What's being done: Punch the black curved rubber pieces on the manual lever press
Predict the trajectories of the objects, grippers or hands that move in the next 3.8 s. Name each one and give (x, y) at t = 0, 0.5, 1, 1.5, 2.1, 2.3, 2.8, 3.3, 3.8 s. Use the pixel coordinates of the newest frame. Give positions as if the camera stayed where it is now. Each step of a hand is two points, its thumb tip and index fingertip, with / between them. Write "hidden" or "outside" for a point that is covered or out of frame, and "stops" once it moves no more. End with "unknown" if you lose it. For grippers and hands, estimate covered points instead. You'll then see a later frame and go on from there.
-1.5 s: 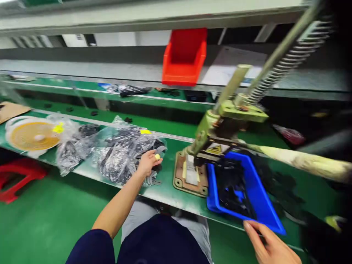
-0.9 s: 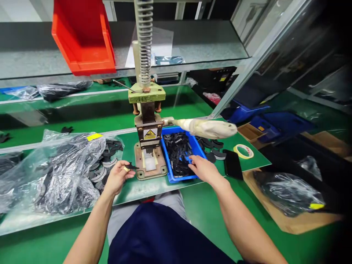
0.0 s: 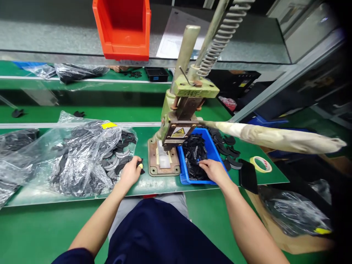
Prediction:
black curved rubber piece: (141, 166) (133, 159) (165, 176) (163, 181) (162, 181) (162, 181) (164, 180) (167, 182) (169, 173)
small black insert strip: hidden (192, 168) (170, 174) (165, 180) (165, 181) (165, 180) (167, 179) (169, 184) (176, 174)
left hand: (139, 166)/(141, 162) (129, 164)/(130, 160) (162, 182)/(164, 175) (159, 180)/(161, 179) (157, 182)/(160, 182) (158, 182)/(161, 182) (161, 183)/(163, 183) (162, 182)/(169, 181) (165, 173)/(166, 170)
right hand: (199, 164)/(198, 165) (193, 165)/(195, 168) (173, 170)/(174, 173) (165, 183)/(166, 179) (165, 185)/(165, 180) (165, 184)/(166, 180) (165, 182)/(164, 178) (169, 180)/(167, 181) (176, 175)/(172, 172)

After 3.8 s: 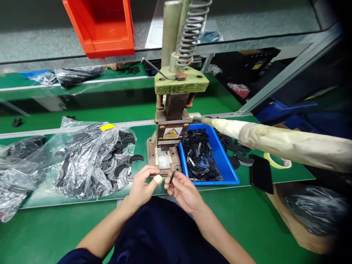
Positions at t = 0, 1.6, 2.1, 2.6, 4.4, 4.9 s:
tape-wrapped press lever: (275, 141) hidden hidden (211, 162) hidden (201, 161)
black curved rubber piece: (165, 177) (159, 151) hidden hidden hidden hidden
black curved rubber piece: hidden hidden (140, 159) (139, 159) (155, 158) (155, 157)
left hand: (160, 177)/(161, 173) (155, 157)/(161, 155) (140, 156)/(145, 153) (134, 162)/(137, 160) (157, 153)/(153, 151) (155, 155)/(153, 150)

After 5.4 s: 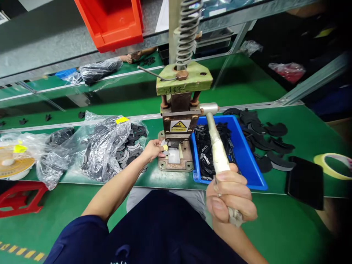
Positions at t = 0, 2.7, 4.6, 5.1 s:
tape-wrapped press lever: hidden (218, 157) (221, 159) (297, 127)
left hand: (171, 148)/(164, 147) (160, 150)/(155, 148) (166, 148)/(163, 145) (164, 151)/(159, 148)

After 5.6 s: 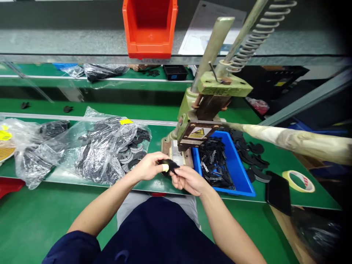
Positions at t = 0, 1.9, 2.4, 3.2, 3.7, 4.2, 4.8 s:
black curved rubber piece: (170, 165) (100, 110) stops
black curved rubber piece: hidden hidden hidden (178, 173) (176, 181) (176, 181) (172, 156)
small black insert strip: hidden hidden hidden (189, 177) (181, 182) (179, 182) (175, 156)
left hand: (171, 168)/(172, 165) (104, 113)/(101, 114) (93, 120)/(89, 121) (172, 174)/(174, 171) (173, 182)/(173, 181) (170, 181)/(172, 180) (169, 157)/(172, 158)

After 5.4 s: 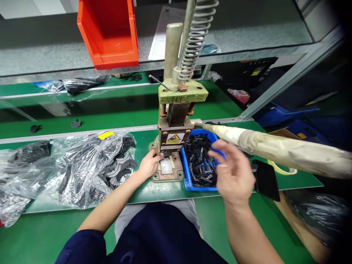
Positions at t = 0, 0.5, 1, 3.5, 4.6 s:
tape-wrapped press lever: (275, 147) (211, 165) (210, 162) (208, 162) (210, 166)
black curved rubber piece: hidden hidden (129, 165) (162, 161) (153, 159)
left hand: (155, 161)/(164, 158) (155, 162)/(164, 159) (129, 167)/(134, 163) (159, 158)/(157, 154) (143, 205)/(145, 193)
right hand: (218, 169)/(223, 151) (214, 197)/(218, 199) (208, 196)/(218, 204) (205, 195)/(213, 202) (208, 193)/(217, 204)

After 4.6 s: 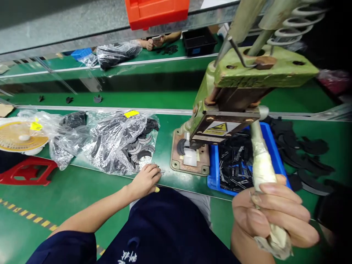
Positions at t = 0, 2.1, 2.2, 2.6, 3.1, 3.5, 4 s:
tape-wrapped press lever: (264, 172) (257, 169) (259, 167) outside outside stops
black curved rubber piece: (180, 147) (190, 151) (190, 150) (185, 149) (169, 158) (173, 180) (178, 179)
left hand: (159, 186)/(162, 176) (187, 148)/(183, 143) (185, 147)/(179, 143) (189, 148)/(182, 144) (174, 160)/(172, 155) (173, 174)/(179, 175) (177, 173)/(181, 169)
right hand: (257, 207)/(264, 222) (240, 203)/(253, 209) (243, 202)/(253, 211) unknown

